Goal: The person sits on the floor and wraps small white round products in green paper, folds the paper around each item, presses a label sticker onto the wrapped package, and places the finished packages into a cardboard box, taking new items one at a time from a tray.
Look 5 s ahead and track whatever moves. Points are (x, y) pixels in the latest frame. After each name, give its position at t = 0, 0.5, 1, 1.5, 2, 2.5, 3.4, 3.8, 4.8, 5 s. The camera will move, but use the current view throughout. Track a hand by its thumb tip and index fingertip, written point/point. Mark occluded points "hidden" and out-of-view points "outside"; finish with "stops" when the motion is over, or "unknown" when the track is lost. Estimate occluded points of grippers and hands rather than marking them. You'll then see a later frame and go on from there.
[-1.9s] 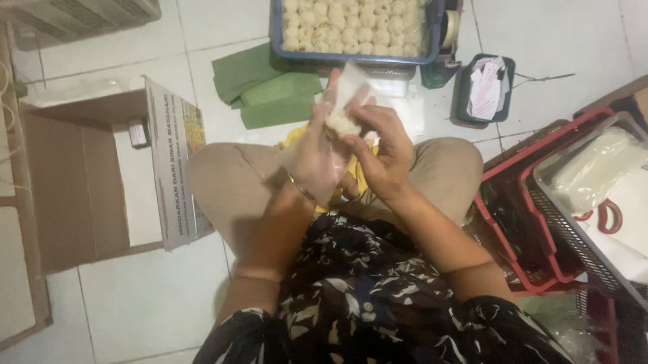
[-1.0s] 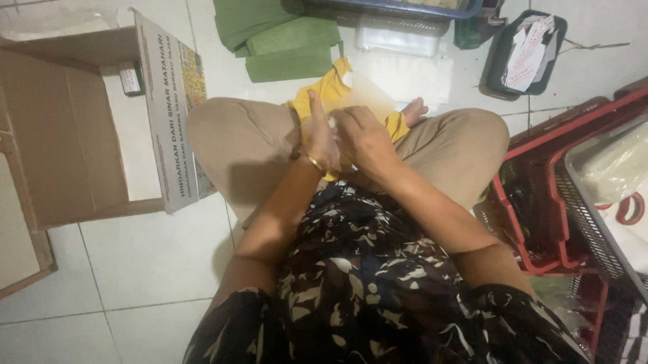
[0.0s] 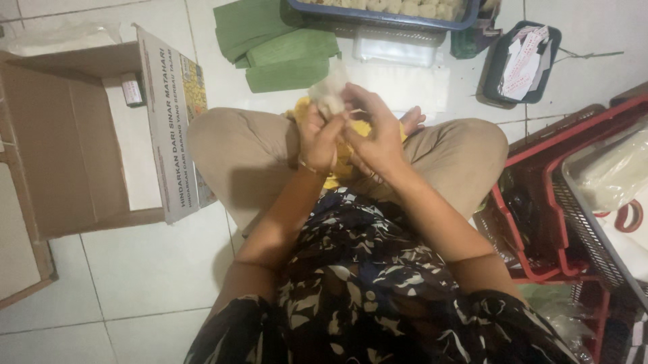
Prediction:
white round cake: (330, 105) (331, 104) (361, 109) (339, 106) (343, 116) hidden hidden hidden hidden hidden
thin translucent plastic sheet: (330, 95) (331, 99) (358, 106) (346, 110) (351, 118) hidden hidden hidden hidden hidden
green leaf wrapper: (287, 77) (287, 77) (294, 79) (284, 100) (355, 111) (342, 127) (297, 119) (306, 115) (329, 118) (361, 110)
red plastic basket stack with gray tray: (575, 192) (575, 192) (575, 192) (575, 192) (575, 192) (575, 192) (600, 215) (562, 203) (596, 206) (588, 200)
left hand: (343, 113)/(337, 95) (344, 105)/(344, 97) (291, 75)/(245, 45) (273, 91)/(270, 77) (338, 123)/(350, 98) (319, 115)/(328, 114) (276, 101)/(290, 101) (286, 101)/(301, 98) (300, 105)/(315, 101) (340, 101)/(343, 96)
right hand: (345, 128)/(352, 88) (348, 121)/(363, 89) (371, 115)/(371, 104) (356, 116)/(352, 103) (350, 124)/(354, 108) (442, 79)/(458, 57) (558, 112)/(583, 103) (498, 121)/(530, 112) (514, 171)/(514, 164) (401, 157)/(402, 139)

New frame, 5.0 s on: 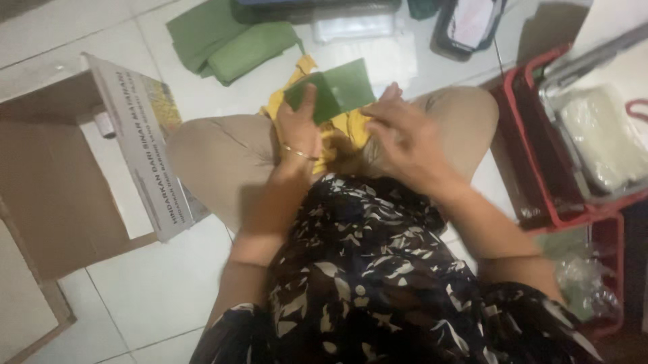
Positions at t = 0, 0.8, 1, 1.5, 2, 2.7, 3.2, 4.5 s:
green leaf wrapper: (330, 92) (317, 109) (306, 110) (331, 107) (343, 63) (323, 35) (330, 65) (352, 31)
left hand: (307, 87)/(310, 82) (320, 115)/(302, 91) (311, 123)/(281, 96) (318, 113)/(327, 76) (296, 67)/(334, 46) (317, 73)/(313, 44) (325, 69)/(316, 55) (308, 29)/(308, 38)
right hand: (375, 128)/(373, 110) (338, 121)/(349, 113) (327, 138)/(323, 126) (361, 129)/(349, 87) (349, 78)/(337, 70) (324, 78)/(327, 37) (339, 75)/(344, 53) (346, 22)/(353, 6)

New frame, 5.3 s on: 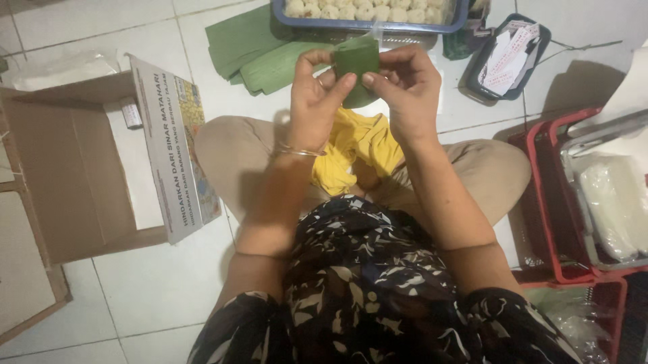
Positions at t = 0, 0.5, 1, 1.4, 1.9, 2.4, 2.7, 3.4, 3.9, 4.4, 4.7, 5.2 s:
green leaf wrapper: (356, 71) (348, 85) (328, 119) (345, 117) (350, 122) (352, 110) (337, 107) (323, 108) (338, 99) (361, 119) (368, 112) (380, 105)
clear plastic film: (362, 49) (350, 80) (327, 119) (344, 117) (349, 123) (350, 111) (336, 108) (323, 108) (337, 100) (360, 120) (367, 113) (378, 106)
white label with red print: hidden hidden hidden hidden hidden (516, 66) (445, 76) (329, 110) (347, 91) hidden hidden hidden
left hand: (348, 81)/(333, 58) (355, 91)/(339, 55) (335, 114)/(329, 96) (351, 113)/(347, 95) (360, 116)/(353, 98) (363, 107)/(354, 85) (349, 104)/(339, 78) (333, 110)/(316, 75) (335, 117)/(334, 82) (347, 109)/(348, 107) (352, 99)/(353, 97) (362, 94)/(362, 91)
right hand: (369, 79)/(385, 61) (364, 90)/(365, 80) (509, 61)/(509, 60) (484, 62)/(500, 68) (489, 58)/(492, 69) (523, 53)/(522, 52) (454, 92)/(460, 79) (344, 110)/(345, 98) (351, 130)/(352, 94) (468, 55)/(476, 51) (470, 27)/(466, 30) (476, 39)/(479, 42)

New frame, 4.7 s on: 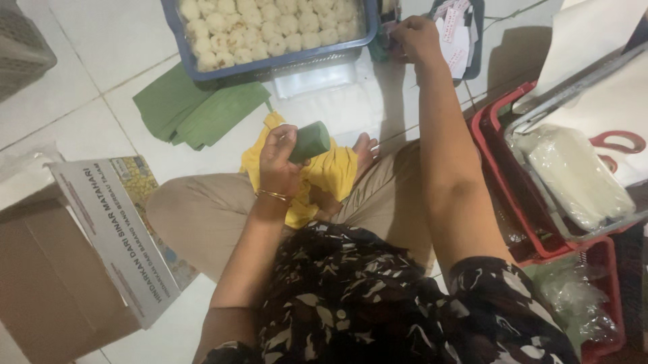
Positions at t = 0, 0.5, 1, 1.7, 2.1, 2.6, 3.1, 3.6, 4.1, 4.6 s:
green leaf wrapper: (309, 142) (315, 136) (299, 130) (268, 154) (66, 202) (84, 201) (78, 205) (70, 211) stops
clear plastic film: (309, 142) (315, 136) (302, 127) (275, 148) (75, 195) hidden hidden hidden hidden hidden
white label with red print: hidden hidden hidden (270, 149) (61, 200) (83, 200) (77, 205) (70, 211) stops
yellow cloth: (309, 177) (309, 177) (309, 177) (309, 177) (309, 177) (309, 177) (315, 163) (311, 159) (313, 155) (327, 156)
left hand: (290, 134)/(291, 129) (295, 129)/(295, 125) (298, 148)/(294, 141) (282, 172)/(252, 143) (84, 198)/(45, 201) (105, 196)/(94, 201) (74, 182)/(55, 174) (325, 184)/(319, 173) (305, 194)/(301, 188) (345, 206)/(339, 194)
right hand: (391, 26)/(390, 27) (402, 34)/(406, 36) (336, 111)/(336, 102) (283, 161)/(269, 117) (252, 145)/(243, 91) (308, 142)/(296, 122) (369, 148)/(369, 137) (372, 135)/(388, 139) (380, 121)/(383, 115) (358, 131)/(370, 128)

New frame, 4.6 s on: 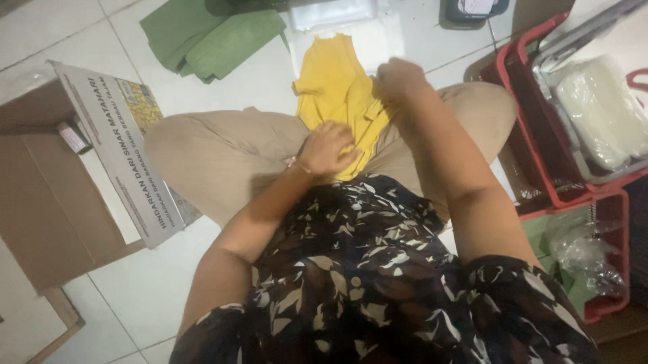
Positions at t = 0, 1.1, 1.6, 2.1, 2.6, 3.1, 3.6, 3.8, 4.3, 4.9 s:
yellow cloth: (339, 101) (346, 137) stops
thin translucent plastic sheet: hidden hidden (331, 59) (326, 58) (300, 84) outside outside outside (318, 26) (300, 30)
white round cake: hidden hidden hidden hidden hidden hidden hidden outside outside (311, 37)
left hand: (355, 154)/(349, 143) (313, 74)/(296, 77) (311, 69)/(292, 61) (289, 54)/(290, 45) (273, 67)/(273, 64) unknown
right hand: (373, 78)/(385, 77) (374, 84)/(388, 80) (353, 55)/(358, 52) (353, 59)/(357, 58) (351, 64)/(358, 64) (339, 71)/(348, 68) (335, 74)/(340, 70) (336, 69)/(342, 68) (338, 38)/outside (314, 58)/(320, 22)

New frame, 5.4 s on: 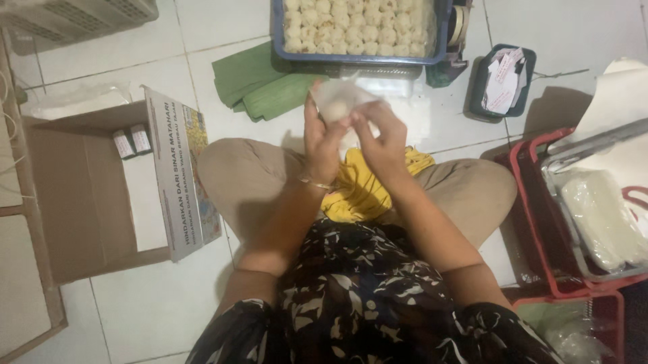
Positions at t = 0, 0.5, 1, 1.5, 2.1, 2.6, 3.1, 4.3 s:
thin translucent plastic sheet: (344, 101) (352, 107) (349, 123) (371, 121) (347, 117) (342, 121) hidden hidden
white round cake: (339, 107) (348, 115) (353, 127) (374, 123) (340, 118) (334, 120) hidden hidden
green leaf wrapper: (281, 97) (281, 97) (281, 97) (287, 94) (314, 119) (345, 111) (345, 97) (389, 88)
left hand: (340, 115)/(320, 82) (359, 124)/(356, 97) (337, 115)/(339, 110) (273, 105)/(263, 94) (291, 107)/(301, 97) (303, 107)/(338, 94) (346, 114)/(328, 85) (342, 79)/(334, 80)
right hand: (352, 114)/(357, 110) (353, 129)/(364, 107) (357, 130)/(360, 114) (379, 127)/(382, 114) (362, 121)/(364, 104) (341, 126)/(346, 111) (351, 118)/(364, 92) (385, 90)/(388, 79)

